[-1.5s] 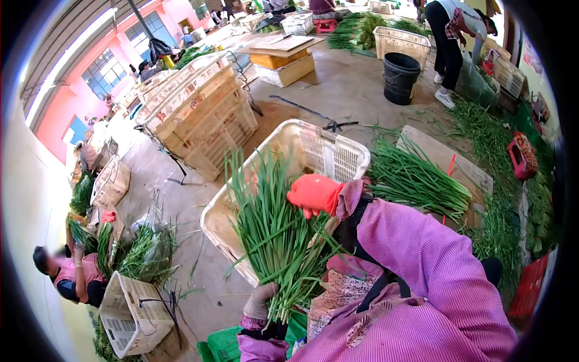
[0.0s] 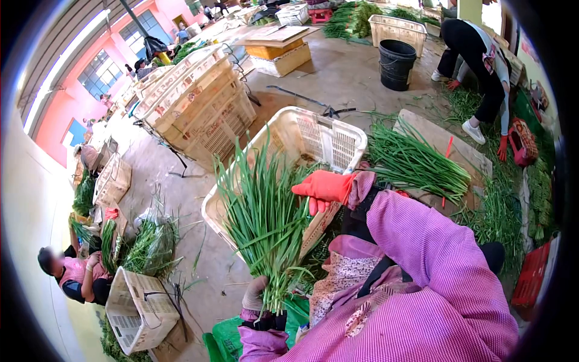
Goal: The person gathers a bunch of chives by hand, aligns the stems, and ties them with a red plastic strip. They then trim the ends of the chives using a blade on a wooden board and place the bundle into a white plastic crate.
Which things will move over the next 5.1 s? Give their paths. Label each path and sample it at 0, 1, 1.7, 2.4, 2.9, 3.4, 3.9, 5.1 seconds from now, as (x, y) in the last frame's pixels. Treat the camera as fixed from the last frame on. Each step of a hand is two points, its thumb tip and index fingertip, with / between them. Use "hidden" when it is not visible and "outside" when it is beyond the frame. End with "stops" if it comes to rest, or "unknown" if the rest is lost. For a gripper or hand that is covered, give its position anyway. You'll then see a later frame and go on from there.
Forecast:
bunch of green chives: (267, 226) (298, 219) (412, 157) (518, 142) (517, 151) (507, 215) (473, 216) (426, 232)
left hand: (258, 276)/(276, 268) (290, 257)/(296, 248) (391, 242)/(393, 225) (512, 178)/(514, 170) (496, 189)/(501, 156) (482, 206)/(489, 225) (469, 246)/(470, 246) (400, 250)/(410, 244)
right hand: (293, 185)/(303, 199) (292, 256)/(296, 251) (449, 214)/(421, 175) (516, 167)/(515, 153) (512, 154)/(512, 150) (506, 211)/(510, 202) (489, 262)/(507, 233) (498, 217)/(493, 219)

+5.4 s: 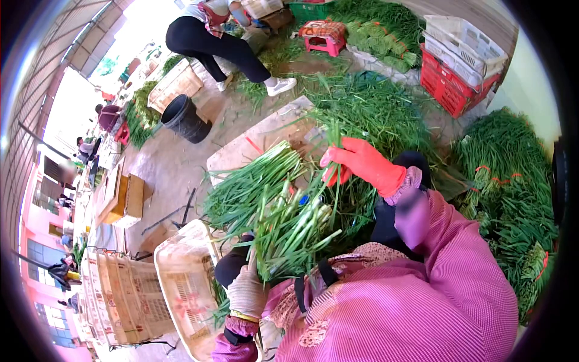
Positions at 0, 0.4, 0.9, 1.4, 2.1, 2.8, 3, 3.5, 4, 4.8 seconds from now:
bunch of green chives: (285, 240) (284, 248) (267, 250) (276, 246) (252, 242) (261, 244) (255, 242) (260, 241) (261, 233) (257, 232)
left hand: (267, 277)/(253, 248) (254, 274)/(254, 248) (230, 273)/(232, 252) (236, 263)/(242, 244) (213, 263)/(210, 240) (223, 259)/(221, 235) (226, 264)/(214, 238) (238, 257)/(229, 229) (244, 260)/(225, 233) (243, 266)/(228, 241)
right hand: (331, 152)/(325, 159) (295, 220)/(296, 210) (325, 180)/(321, 189) (296, 232)/(283, 223) (340, 202)/(334, 186) (289, 220)/(283, 218) (317, 179)/(312, 191) (282, 224)/(280, 227) (295, 213)/(291, 231) (301, 209)/(302, 216)

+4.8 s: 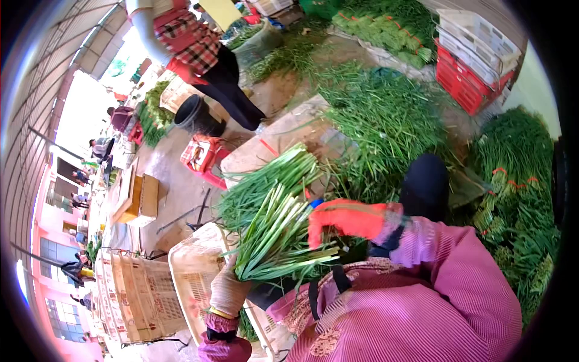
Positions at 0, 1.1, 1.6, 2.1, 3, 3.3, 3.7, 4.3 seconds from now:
bunch of green chives: (271, 240) (270, 248) (279, 249) (283, 249) (288, 254) (287, 254) (284, 252) (275, 239)
left hand: (256, 274)/(242, 249) (257, 281)/(253, 266) (276, 285)/(276, 266) (276, 291)/(278, 271) (281, 291)/(283, 272) (281, 290)/(283, 274) (280, 287)/(278, 268) (276, 276)/(274, 260)
right hand: (317, 221)/(318, 229) (359, 183)/(351, 194) (311, 229)/(302, 222) (339, 181)/(334, 199) (325, 221)/(318, 223) (339, 180)/(332, 189) (334, 179)/(325, 193) (338, 183)/(326, 212)

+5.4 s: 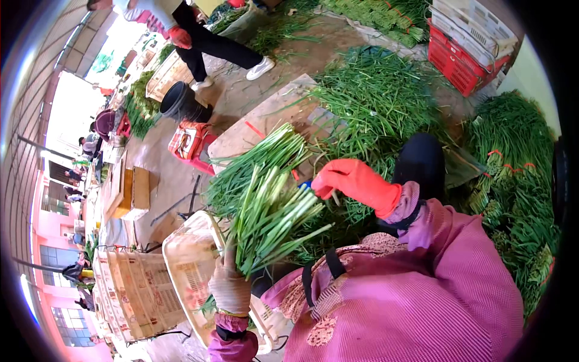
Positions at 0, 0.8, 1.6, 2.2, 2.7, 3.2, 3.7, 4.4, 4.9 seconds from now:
bunch of green chives: (267, 231) (281, 235) (257, 238) (258, 239) (262, 240) (260, 241) (260, 242) (256, 235) (253, 236)
left hand: (248, 263)/(228, 236) (257, 265)/(242, 236) (255, 269)/(250, 255) (264, 284)/(263, 276) (269, 280)/(268, 269) (262, 278)/(261, 272) (254, 280)/(262, 279) (260, 275)/(264, 275) (252, 277)/(260, 282)
right hand: (323, 175)/(319, 183) (307, 212)/(297, 208) (354, 165)/(351, 171) (300, 199)/(300, 211) (286, 194)/(299, 188) (309, 177)/(311, 179) (300, 201)/(296, 201) (295, 215)/(293, 220) (297, 207)/(302, 226)

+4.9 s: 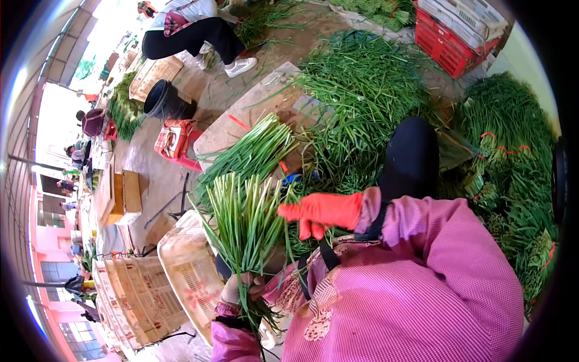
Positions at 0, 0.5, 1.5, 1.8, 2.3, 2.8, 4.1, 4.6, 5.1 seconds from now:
bunch of green chives: (244, 233) (243, 235) (243, 237) (246, 233) (252, 233) (248, 236) (261, 238) (267, 234) (261, 236)
left hand: (247, 276)/(255, 280) (249, 275)/(254, 283) (251, 280)/(251, 286) (250, 279)/(254, 284) (253, 277)/(259, 274) (247, 278)/(253, 283) (261, 283)/(263, 281) (266, 279)/(266, 278) (264, 278)/(265, 278)
right hand: (285, 202)/(293, 221) (277, 202)/(281, 203) (325, 141)/(317, 155) (292, 209)/(283, 204) (301, 187)/(290, 196) (307, 188)/(308, 166) (331, 134)/(338, 120) (295, 192)/(294, 188) (341, 100)/(345, 91)

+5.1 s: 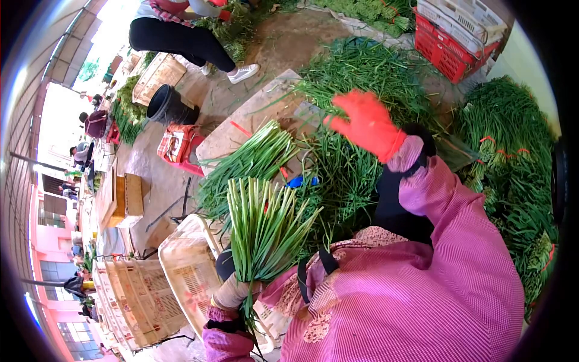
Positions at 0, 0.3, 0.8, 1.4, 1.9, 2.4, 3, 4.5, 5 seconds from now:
bunch of green chives: (261, 240) (262, 237) (230, 231) (281, 240) (291, 253) (295, 249) (296, 246) (313, 244) (314, 246)
left hand: (263, 281)/(265, 281) (262, 283)/(264, 281) (237, 277)/(240, 285) (286, 280)/(267, 257) (289, 309)/(279, 282) (304, 258)/(311, 240) (304, 243)/(305, 233) (304, 244)/(325, 242) (302, 240)/(326, 238)
right hand: (339, 107)/(343, 98) (295, 173)/(296, 171) (313, 238)/(303, 214) (287, 211)/(261, 209) (289, 215)/(267, 225) (284, 224)/(272, 229) (295, 231)/(302, 221) (322, 129)/(323, 118) (299, 227)/(311, 215)

